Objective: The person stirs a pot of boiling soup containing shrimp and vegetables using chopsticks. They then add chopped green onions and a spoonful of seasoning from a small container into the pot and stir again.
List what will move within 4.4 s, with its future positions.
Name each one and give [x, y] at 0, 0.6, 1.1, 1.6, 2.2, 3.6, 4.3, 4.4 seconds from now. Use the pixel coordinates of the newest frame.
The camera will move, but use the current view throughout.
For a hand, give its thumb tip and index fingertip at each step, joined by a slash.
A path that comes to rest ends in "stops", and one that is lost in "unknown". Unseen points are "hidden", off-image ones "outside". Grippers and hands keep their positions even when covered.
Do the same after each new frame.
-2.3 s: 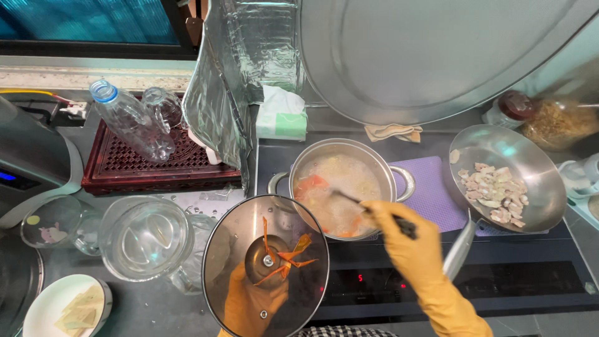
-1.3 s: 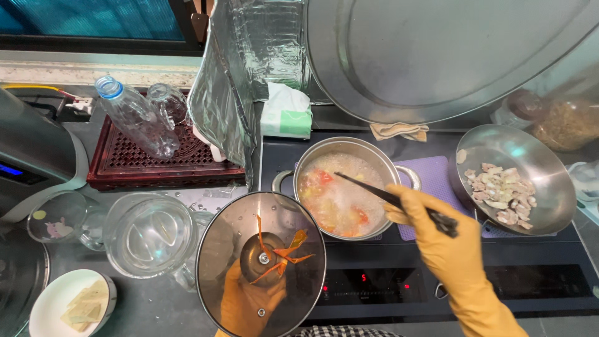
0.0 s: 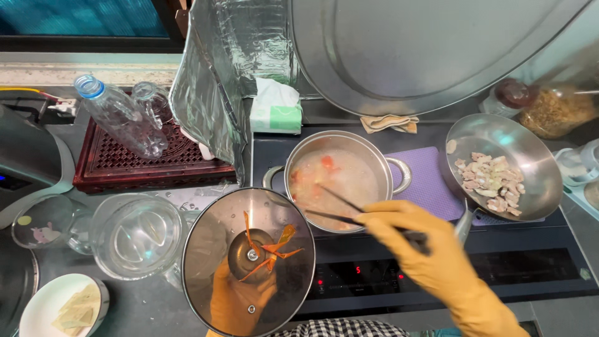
glass pot lid: [249, 262] [249, 261] [262, 254] [252, 262] [258, 258] [251, 255] [257, 252] [258, 253]
pair of black chopsticks: [367, 220] [370, 216] [376, 272] [348, 206] [394, 206] [378, 196] [394, 194] [389, 195]
left hand: [234, 260]/[256, 251] [236, 260]/[253, 251] [244, 250]/[270, 245] [242, 256]/[266, 253] [246, 253]/[270, 249] [238, 251]/[264, 250] [245, 248]/[268, 250] [245, 249]/[271, 249]
right hand: [374, 228]/[362, 224] [386, 230]/[372, 223] [419, 278]/[388, 277] [351, 214]/[340, 212] [403, 216]/[392, 209] [386, 199]/[374, 193] [416, 197]/[397, 192] [414, 197]/[391, 194]

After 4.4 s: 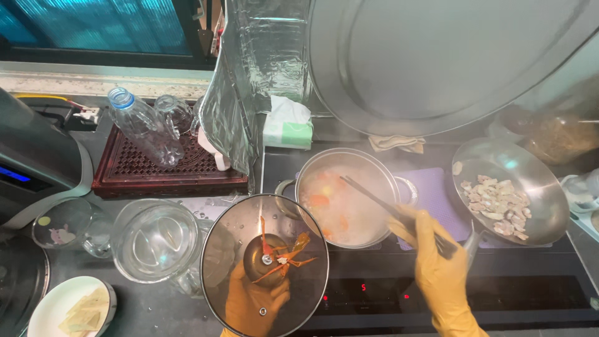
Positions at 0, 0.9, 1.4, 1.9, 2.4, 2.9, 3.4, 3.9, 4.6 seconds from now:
pair of black chopsticks: [399, 215] [377, 215] [405, 210] [377, 217] [405, 207] [389, 204] [377, 224] [379, 200] [392, 196]
right hand: [424, 219]/[401, 215] [394, 220]/[379, 213] [423, 214]/[406, 212] [383, 226]/[373, 222] [434, 215]/[413, 213] [406, 207]/[393, 206] [372, 220]/[373, 229] [369, 204]/[366, 204] [382, 188]/[379, 194]

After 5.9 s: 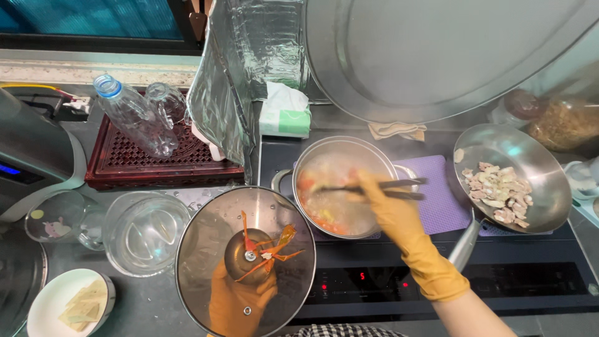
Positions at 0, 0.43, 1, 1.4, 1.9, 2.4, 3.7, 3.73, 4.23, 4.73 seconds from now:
glass pot lid: [246, 262] [248, 261] [249, 259] [250, 259] [253, 259] [262, 256] stops
pair of black chopsticks: [370, 189] [360, 207] [378, 198] [389, 204] [379, 190] [431, 237] [381, 184] [379, 184] [378, 184] [419, 202]
clump of red-orange tomato peel scraps: [267, 253] [268, 251] [268, 250] [271, 250] [273, 249] stops
left hand: [239, 256]/[263, 254] [241, 254]/[263, 251] [240, 253]/[263, 250] [242, 253]/[267, 250] [243, 254]/[271, 249] [249, 251]/[279, 248] [243, 247]/[264, 245] [242, 247]/[266, 245] [242, 249]/[270, 248] [246, 250]/[273, 251]
right hand: [391, 186]/[361, 182] [355, 207]/[360, 208] [377, 200]/[370, 194] [374, 199]/[368, 207] [370, 182]/[360, 186] [420, 228]/[390, 233] [382, 173]/[369, 179] [377, 173]/[367, 182] [386, 171]/[371, 175] [422, 204]/[409, 194]

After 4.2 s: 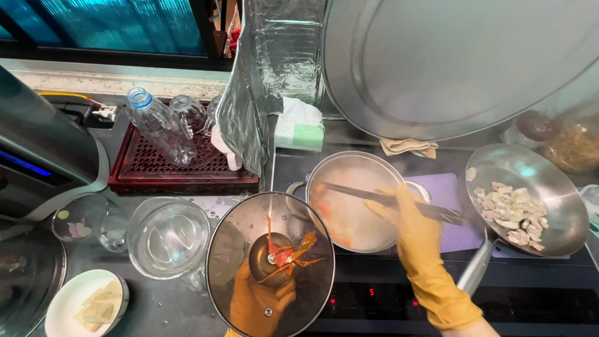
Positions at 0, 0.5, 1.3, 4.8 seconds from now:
pair of black chopsticks: [393, 201] [434, 221] [423, 217] [389, 225]
right hand: [402, 189]/[387, 193] [437, 224]/[424, 213] [433, 207]/[424, 216] [374, 221]/[372, 230]

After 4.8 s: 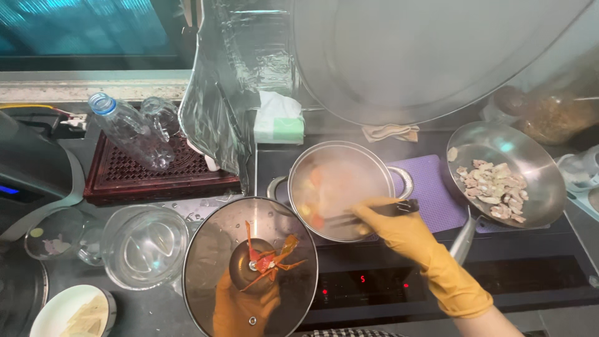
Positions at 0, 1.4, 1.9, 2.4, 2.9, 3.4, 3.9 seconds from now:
glass pot lid: [250, 270] [267, 276] [365, 292] outside hidden hidden hidden
pair of black chopsticks: [371, 213] [433, 263] outside hidden hidden hidden hidden
clump of red-orange tomato peel scraps: [268, 262] [283, 268] [386, 291] outside hidden hidden hidden
left hand: [240, 268]/[265, 261] [254, 273]/[286, 272] [361, 282]/[386, 281] outside unknown
right hand: [356, 211]/[355, 220] [425, 253]/[408, 249] outside unknown

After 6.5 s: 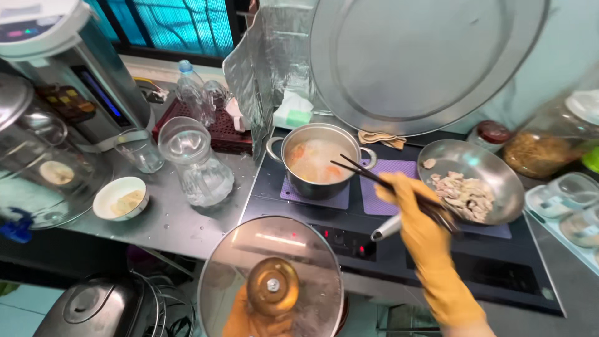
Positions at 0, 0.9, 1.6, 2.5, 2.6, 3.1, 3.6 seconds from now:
glass pot lid: [271, 286] [262, 223] [263, 219] [250, 228] [247, 228] [249, 231] [254, 228]
pair of black chopsticks: [392, 189] [345, 143] [332, 146] [346, 165] [356, 163] [329, 164] [348, 161]
left hand: [269, 280]/[285, 289] [254, 221]/[261, 232] [252, 215]/[264, 233] [241, 224]/[255, 237] stops
right hand: [389, 195]/[391, 189] [349, 135]/[341, 143] [328, 140]/[324, 145] [345, 162]/[339, 161] [352, 162]/[349, 160] [323, 160]/[322, 163] [339, 161]/[338, 163]

